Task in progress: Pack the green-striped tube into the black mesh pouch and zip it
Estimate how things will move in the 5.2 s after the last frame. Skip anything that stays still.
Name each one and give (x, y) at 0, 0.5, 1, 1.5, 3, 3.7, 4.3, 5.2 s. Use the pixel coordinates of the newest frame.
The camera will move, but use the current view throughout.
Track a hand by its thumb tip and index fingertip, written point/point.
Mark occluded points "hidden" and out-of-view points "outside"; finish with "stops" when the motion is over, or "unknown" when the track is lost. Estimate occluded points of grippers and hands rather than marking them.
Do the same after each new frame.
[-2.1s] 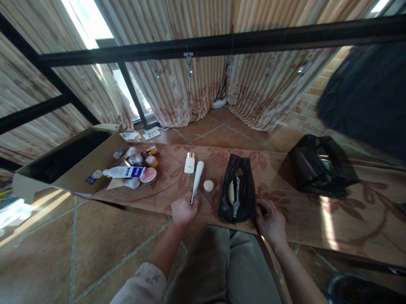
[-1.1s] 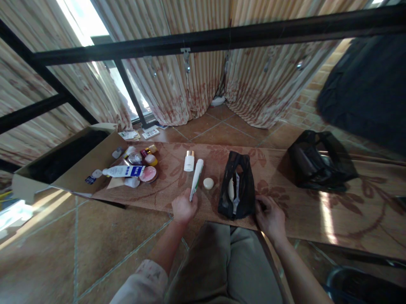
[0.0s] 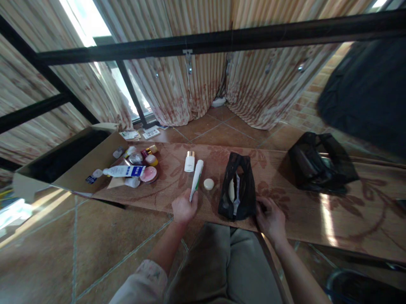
left hand: (196, 193)/(192, 198) (194, 193)/(193, 198) (195, 194)/(193, 199) (198, 191)/(194, 197) (199, 193)/(196, 193) (199, 189)/(195, 194) (197, 187)/(195, 194) (201, 187)/(194, 189)

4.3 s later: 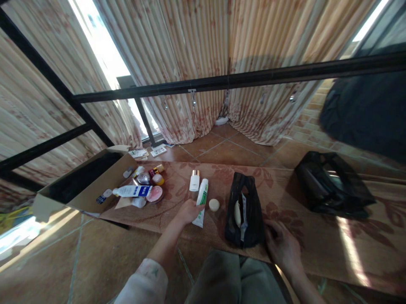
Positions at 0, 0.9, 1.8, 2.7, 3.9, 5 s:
left hand: (203, 207)/(200, 216) (207, 208)/(200, 209) (208, 206)/(201, 214) (204, 208)/(202, 215) (206, 216)/(204, 216) (208, 205)/(203, 214)

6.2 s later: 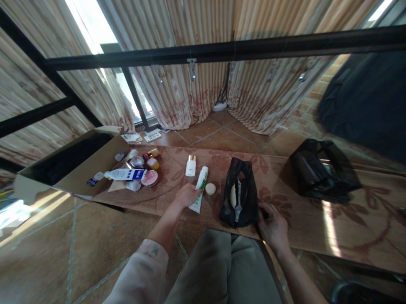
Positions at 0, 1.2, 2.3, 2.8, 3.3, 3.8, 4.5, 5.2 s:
white tube with green stripe: (200, 187) (202, 187) (249, 199) (252, 190) (254, 199) hidden hidden hidden
left hand: (201, 192)/(198, 199) (203, 194)/(200, 193) (243, 217)/(240, 214) (244, 193)/(245, 197) (256, 192)/(246, 200) (242, 190)/(244, 186) (260, 204)/(253, 199) (242, 206)/(246, 187)

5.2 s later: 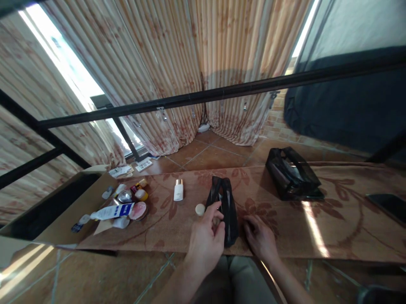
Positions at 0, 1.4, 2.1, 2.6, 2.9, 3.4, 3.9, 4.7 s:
right hand: (247, 224)/(242, 221) (246, 225)/(243, 222) (246, 226)/(243, 223) (246, 234)/(244, 234) stops

